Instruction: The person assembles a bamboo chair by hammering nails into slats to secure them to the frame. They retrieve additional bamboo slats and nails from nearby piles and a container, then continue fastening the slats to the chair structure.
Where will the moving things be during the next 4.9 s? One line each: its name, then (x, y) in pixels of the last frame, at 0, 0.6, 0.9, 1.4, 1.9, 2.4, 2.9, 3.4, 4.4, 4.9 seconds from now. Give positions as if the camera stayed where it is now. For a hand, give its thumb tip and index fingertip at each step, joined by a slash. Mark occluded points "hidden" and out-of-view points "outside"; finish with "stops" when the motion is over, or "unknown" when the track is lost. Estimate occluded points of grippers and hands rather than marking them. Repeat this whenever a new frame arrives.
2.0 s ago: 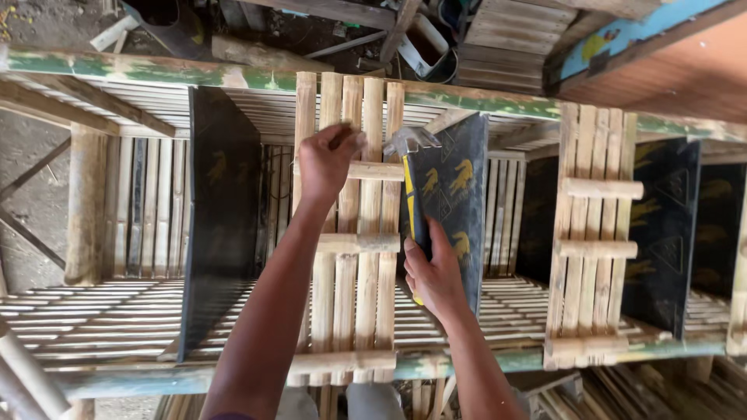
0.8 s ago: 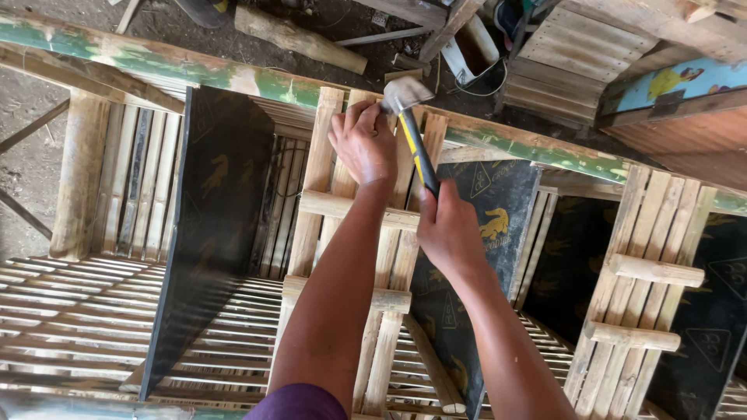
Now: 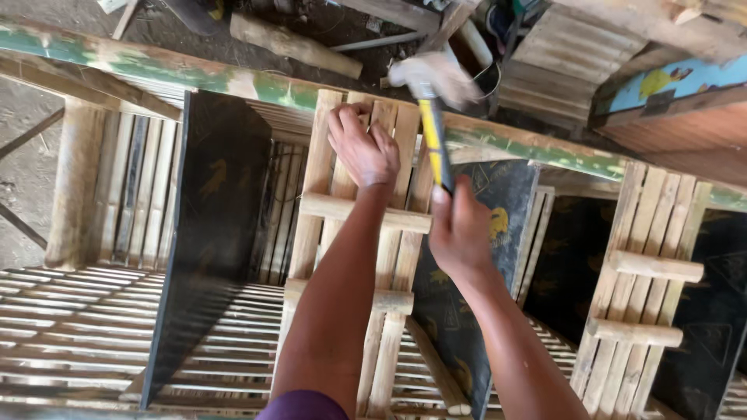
claw hammer with yellow and black handle: (433, 128) (440, 162) (382, 250) (393, 285) (348, 236) (372, 295) outside outside outside (415, 416)
white plastic nail container: hidden hidden (328, 229) (328, 229) (297, 221) (233, 251) (504, 381) (624, 378) (654, 401) (654, 401)
thin yellow rope: hidden hidden (305, 175) (305, 175) (336, 194) (384, 224) (469, 277) (514, 264) (552, 318) (552, 318)
left hand: (374, 127)/(364, 110) (380, 114)/(380, 99) (284, 244)/(290, 235) (315, 229)/(312, 233) (301, 250)/(299, 257) (247, 292)/(250, 290) (402, 344)/(402, 365) (554, 346)/(541, 334) (626, 383)/(611, 378) (322, 349)/(326, 340)
right hand: (433, 186)/(437, 193) (436, 212)/(440, 221) (365, 312)/(358, 317) (353, 349)/(351, 339) (325, 298)/(318, 299) (347, 358)/(342, 364) outside outside outside outside

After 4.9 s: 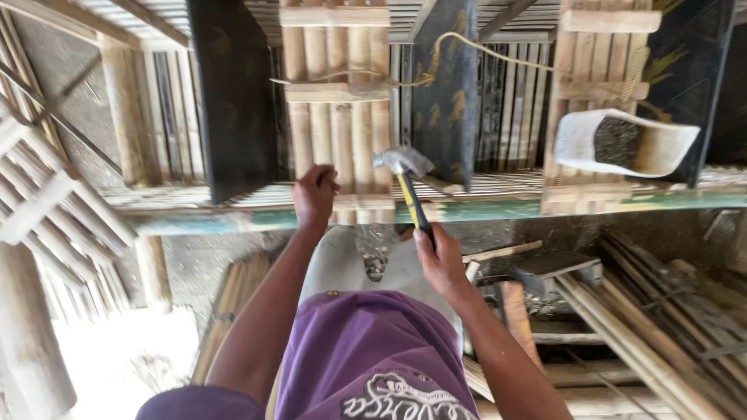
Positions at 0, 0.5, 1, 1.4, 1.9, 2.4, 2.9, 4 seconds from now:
claw hammer with yellow and black handle: (410, 195) (395, 242) (395, 239) (392, 233) (387, 219) (383, 225) (397, 230) (401, 229)
left hand: (333, 176)/(334, 169) (356, 214)/(356, 216) (321, 211)/(322, 205) (352, 209)/(350, 205) (349, 205)/(350, 199) (351, 209)/(349, 204) (326, 212)/(310, 198) (328, 207)/(313, 176)
right hand: (415, 236)/(418, 240) (400, 277)/(406, 284) (402, 272)/(411, 274) (403, 265)/(412, 264) (396, 250)/(403, 246) (400, 254)/(409, 251) (410, 259)/(422, 262) (413, 260)/(425, 264)

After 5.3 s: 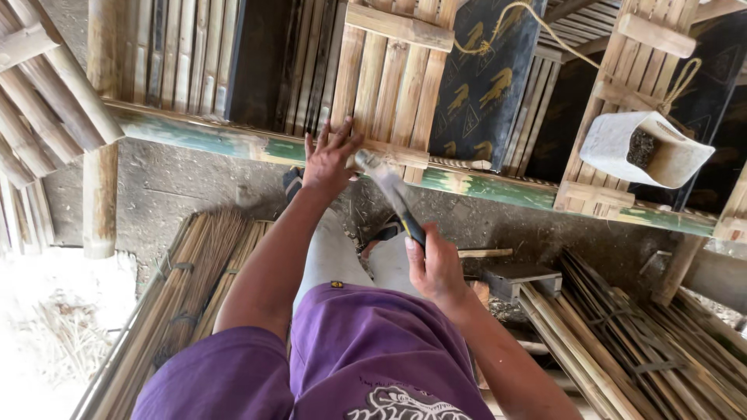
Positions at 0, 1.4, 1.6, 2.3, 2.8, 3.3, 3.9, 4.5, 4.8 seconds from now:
claw hammer with yellow and black handle: (398, 204) (427, 145) (456, 170) (600, 227) (579, 250) (594, 244) (628, 241) outside outside
thin yellow rope: (525, 7) (522, 25) (517, 26) (723, 67) (592, 87) (592, 87) hidden hidden hidden
left hand: (357, 171)/(364, 133) (406, 48)/(407, 29) (408, 55)/(398, 45) (730, 63)/outside (568, 156)/(567, 157) (589, 161)/(585, 160) (613, 165)/(609, 167) (419, 75)/(431, 65) (191, 38)/(210, 42)
right hand: (410, 237)/(418, 232) (410, 181)/(402, 199) (437, 202)/(424, 217) (581, 252)/(563, 264) (563, 274)/(544, 282) (578, 268)/(560, 277) (593, 249)/(581, 252) (461, 76)/(459, 73) (216, 56)/(231, 59)

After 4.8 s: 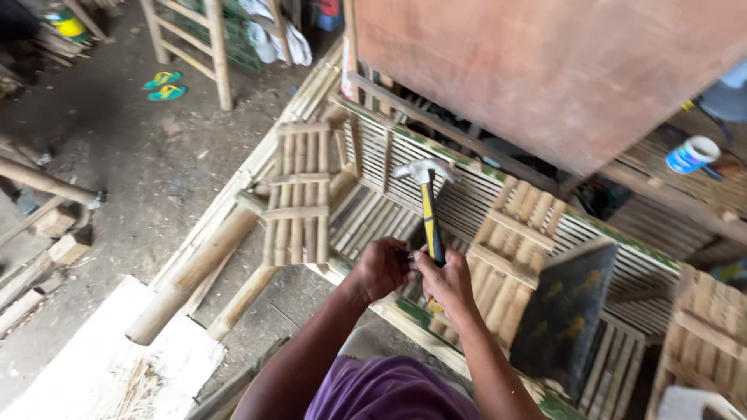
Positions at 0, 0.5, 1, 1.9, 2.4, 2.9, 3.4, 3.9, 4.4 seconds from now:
claw hammer with yellow and black handle: (430, 210) (358, 199) (336, 185) (322, 210) (378, 206) (368, 206) (356, 216) (372, 257) (370, 268)
bamboo slat panel with three crosspieces: (300, 194) (300, 194) (300, 194) (321, 205) (352, 191) (362, 150) (366, 205) (366, 212) (367, 218)
left hand: (402, 242)/(410, 246) (348, 241)/(357, 243) (322, 232)/(327, 231) (285, 189)/(287, 192) (299, 149)/(299, 154) (307, 124)/(316, 131) (370, 143)/(369, 150) (314, 195)/(316, 205) (299, 231)/(301, 241)
right hand: (417, 253)/(420, 256) (355, 240)/(362, 241) (339, 216)/(349, 231) (328, 213)/(319, 200) (374, 197)/(382, 205) (366, 193)/(368, 203) (361, 210)/(370, 213) (366, 244)/(380, 246) (367, 255)/(373, 261)

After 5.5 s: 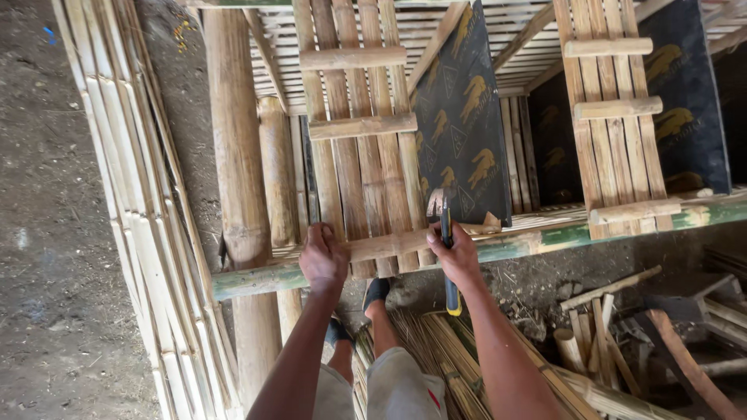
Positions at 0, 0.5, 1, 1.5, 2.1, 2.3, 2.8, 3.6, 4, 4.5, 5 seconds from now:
claw hammer with yellow and black handle: (447, 243) (448, 242) (447, 243) (466, 225) (439, 66) (404, 35) (361, 10) (361, 4) outside (435, 140) (430, 269)
bamboo slat panel with three crosspieces: (364, 131) (364, 132) (363, 132) (366, 152) stops
left hand: (323, 230)/(328, 230) (324, 229)/(331, 229) (325, 230)/(332, 232) (317, 165)/(322, 158) outside/(323, 5) (331, 12)/(329, 13) (332, 20)/(330, 21) (329, 25)/(314, 27) (327, 22)/(311, 17) (299, 22)/(304, 22) (344, 258)/(358, 253)
right hand: (426, 236)/(432, 234) (427, 235)/(433, 234) (428, 238)/(434, 235) (444, 214)/(441, 194) (438, 114)/(432, 103) (414, 70)/(412, 74) (380, 37)/(390, 50) (380, 40)/(389, 50) (384, 22)/(392, 31) (437, 182)/(432, 196) (429, 310)/(423, 321)

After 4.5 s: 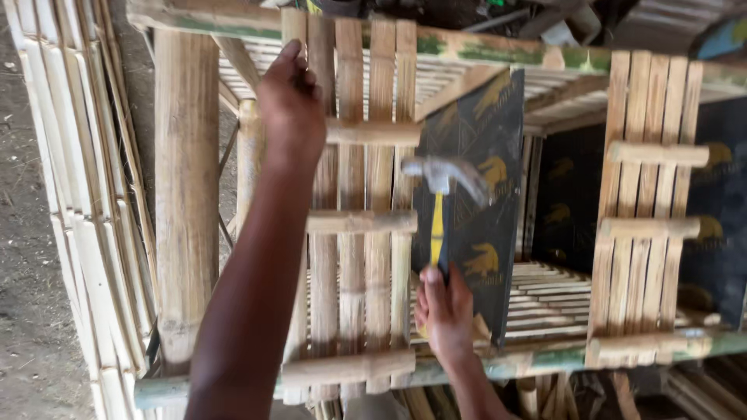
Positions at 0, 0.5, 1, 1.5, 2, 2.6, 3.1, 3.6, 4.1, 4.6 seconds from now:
claw hammer with yellow and black handle: (439, 222) (407, 369) (392, 409) outside outside (448, 415) (440, 407) (405, 374) (388, 387) (386, 368)
left hand: (296, 50)/(303, 46) (310, 354)/(328, 344) (332, 372)/(338, 362) (357, 359)/(358, 356) (361, 364)/(354, 349) (318, 353)/(277, 315) (306, 328)/(289, 297) (309, 334)/(286, 297) (308, 334)/(286, 300) (307, 346)/(288, 303)
right hand: (432, 277)/(424, 286) (397, 419)/outside outside outside outside (454, 417)/outside (447, 404)/outside (407, 416)/(410, 419) outside/(400, 407) (399, 409)/(408, 407)

